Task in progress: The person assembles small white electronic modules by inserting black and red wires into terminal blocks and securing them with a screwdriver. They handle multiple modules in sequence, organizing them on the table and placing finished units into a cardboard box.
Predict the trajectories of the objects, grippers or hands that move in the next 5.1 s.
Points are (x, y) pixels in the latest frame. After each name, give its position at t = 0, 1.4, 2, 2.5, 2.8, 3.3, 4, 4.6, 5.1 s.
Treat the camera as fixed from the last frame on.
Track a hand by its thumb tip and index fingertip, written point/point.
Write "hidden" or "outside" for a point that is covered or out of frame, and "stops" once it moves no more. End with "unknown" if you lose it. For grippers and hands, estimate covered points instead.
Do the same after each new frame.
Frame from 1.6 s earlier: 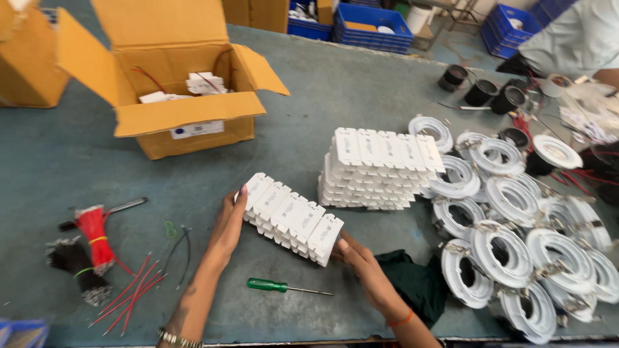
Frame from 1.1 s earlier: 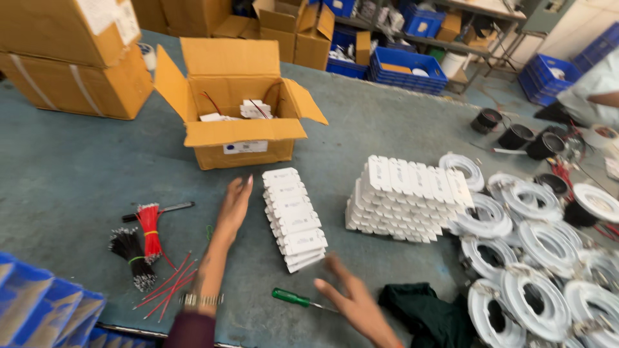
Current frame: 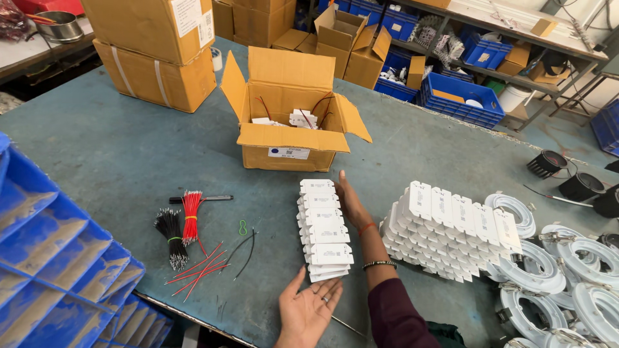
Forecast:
small stack of white modules: (323, 230) (321, 201) stops
row of five white modules: (324, 221) (322, 192) (323, 192) (323, 191) (327, 194) (322, 241) (322, 275) (329, 279) (314, 279)
green-handled screwdriver: (339, 320) (339, 320) (339, 320) (339, 320) (339, 320) (339, 320) (339, 320) (349, 337) (399, 332)
left hand: (301, 265)/(334, 266) (281, 172)/(274, 201) (300, 157)/(293, 178) (306, 165)/(290, 184) (311, 168)/(290, 189) (278, 269)/(267, 234) (280, 310)/(270, 268) (329, 300)/(309, 259) (235, 286)/(230, 271)
right hand: (337, 163)/(314, 178) (376, 200)/(356, 199) (363, 183)/(354, 195) (359, 178)/(357, 201) (362, 179)/(362, 200) (372, 245)/(368, 237) (366, 277)/(369, 259) outside/(336, 323) (392, 338)/(391, 319)

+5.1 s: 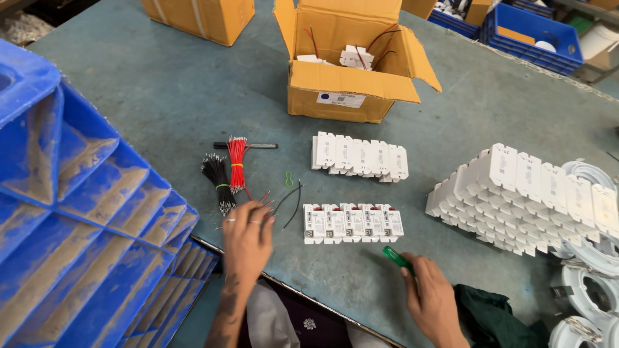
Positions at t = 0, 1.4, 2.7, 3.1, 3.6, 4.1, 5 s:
green-handled screwdriver: (411, 268) (390, 256) (392, 270) stops
black wire bundle with green band: (220, 183) (220, 183) (281, 212) (325, 240) (321, 251) (318, 256) (302, 266)
left hand: (273, 219)/(268, 207) (257, 198)/(254, 187) (280, 231)/(272, 206) (312, 251)/(303, 243) (308, 246)/(306, 247) (309, 246)/(309, 235) (302, 248)/(309, 246)
right hand: (404, 272)/(404, 258) (370, 245)/(373, 232) (325, 234)/(314, 226) (315, 255)/(313, 240) (315, 255)/(309, 244) (323, 243)/(311, 235) (316, 247)/(305, 245)

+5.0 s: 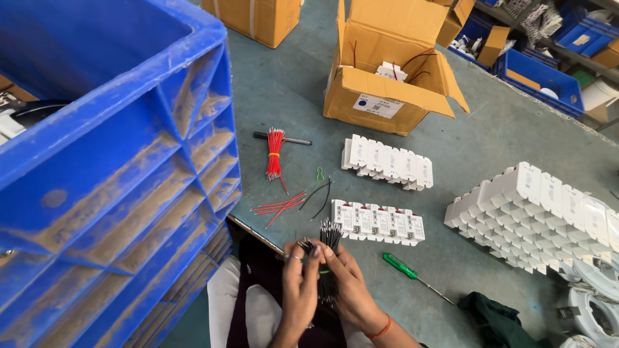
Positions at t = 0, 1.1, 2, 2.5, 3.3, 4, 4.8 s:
row of five white modules: (378, 222) (378, 222) (378, 222) (378, 222) (378, 222) (371, 240) (375, 234)
green-handled screwdriver: (415, 276) (415, 276) (415, 276) (415, 276) (440, 274) (429, 260) (466, 256)
black wire bundle with green band: (328, 263) (323, 188) (243, 153) stops
small bunch of black wires: (306, 251) (270, 274) (250, 258) (288, 266) (285, 234) (289, 234) (344, 263)
left hand: (315, 251)/(321, 250) (241, 233)/(250, 235) (242, 242)/(257, 247) (294, 272)/(302, 266) (297, 235)/(299, 230) (296, 237)/(299, 231) (357, 267)/(352, 266)
right hand: (327, 252)/(315, 250) (315, 183)/(317, 182) (276, 299)/(276, 270) (296, 301)/(287, 288) (416, 275)/(415, 259) (395, 245)/(394, 239) (470, 255)/(452, 253)

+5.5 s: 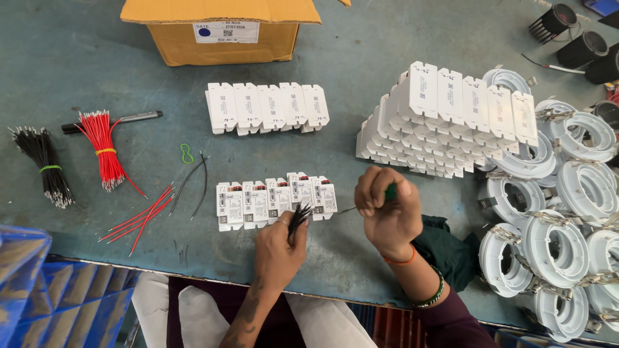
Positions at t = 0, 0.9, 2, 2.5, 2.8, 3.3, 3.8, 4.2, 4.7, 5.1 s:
green-handled screwdriver: (372, 200) (352, 202) (262, 182) (257, 188) (257, 190) (271, 183) (265, 175) (291, 170) (291, 184) (289, 186)
small bunch of black wires: (297, 221) (284, 236) (242, 194) (247, 192) (250, 197) (227, 187) (173, 214) (219, 218) (254, 199) (256, 199)
single black wire: hidden hidden hidden hidden hidden (197, 221) (169, 218) stops
left hand: (304, 221)/(299, 227) (293, 228)/(286, 226) (251, 199)/(246, 201) (251, 195)/(246, 192) (253, 201)/(247, 192) (233, 192)/(235, 188) (182, 208)/(185, 199) (237, 205)/(235, 205) (268, 201)/(264, 204) (267, 201)/(262, 207)
right hand: (407, 184)/(381, 205) (390, 162)/(373, 201) (294, 124)/(298, 164) (287, 135)/(290, 171) (288, 139)/(291, 176) (308, 133)/(306, 169) (294, 129)/(295, 164) (337, 124)/(330, 161) (329, 134)/(325, 172) (321, 137)/(322, 174)

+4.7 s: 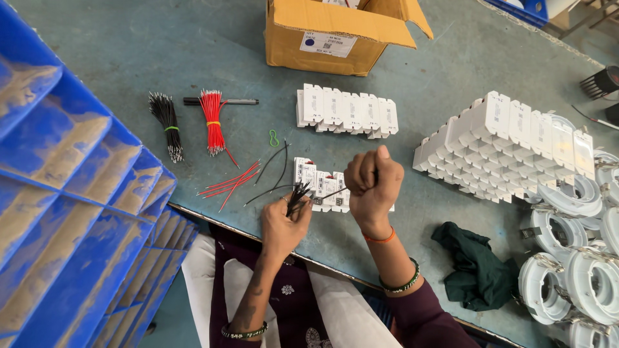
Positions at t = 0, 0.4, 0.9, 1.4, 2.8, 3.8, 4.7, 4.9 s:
green-handled screwdriver: (352, 186) (350, 187) (350, 188) (351, 192) (351, 195) (383, 197) (364, 194) (364, 194)
small bunch of black wires: (296, 199) (298, 199) (302, 200) (305, 205) (276, 197) (308, 202) (313, 208) (314, 208)
left hand: (308, 203)/(304, 206) (307, 203)/(302, 208) (310, 202)/(305, 208) (309, 207)/(308, 204) (281, 195)/(284, 194) (320, 202)/(317, 199) (317, 208)/(315, 205) (318, 209)/(316, 205)
right hand: (386, 150)/(374, 184) (377, 151)/(370, 186) (377, 152)/(369, 186) (383, 159)/(372, 192) (377, 167)/(368, 199) (422, 166)/(406, 199) (390, 163)/(382, 196) (391, 164)/(381, 196)

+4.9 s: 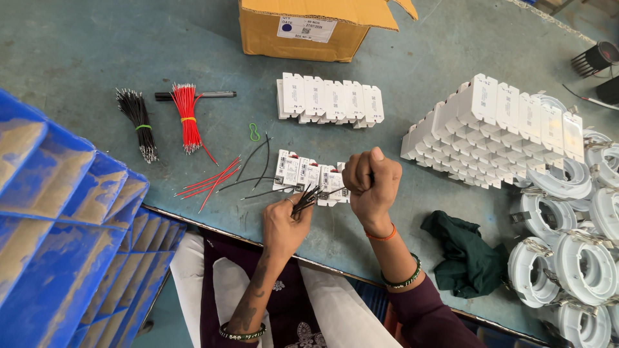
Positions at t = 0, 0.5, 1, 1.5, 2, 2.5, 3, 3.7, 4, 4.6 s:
small bunch of black wires: (305, 200) (307, 202) (309, 201) (316, 201) (314, 204) (315, 207) (316, 206) (310, 206) (311, 202) (236, 204)
left hand: (308, 201)/(306, 197) (309, 202)/(308, 196) (310, 201)/(310, 193) (313, 202)/(315, 194) (315, 205)/(315, 197) (313, 208)/(313, 200) (308, 209)/(312, 200) (306, 208)/(308, 201) (311, 205)/(310, 201) (246, 208)/(242, 206)
right hand: (379, 152)/(371, 185) (387, 158)/(376, 191) (383, 156)/(375, 192) (381, 157)/(373, 191) (379, 160)/(370, 193) (382, 164)/(373, 198) (381, 160)/(372, 195) (376, 162)/(366, 197) (375, 157)/(368, 191) (370, 146)/(363, 180)

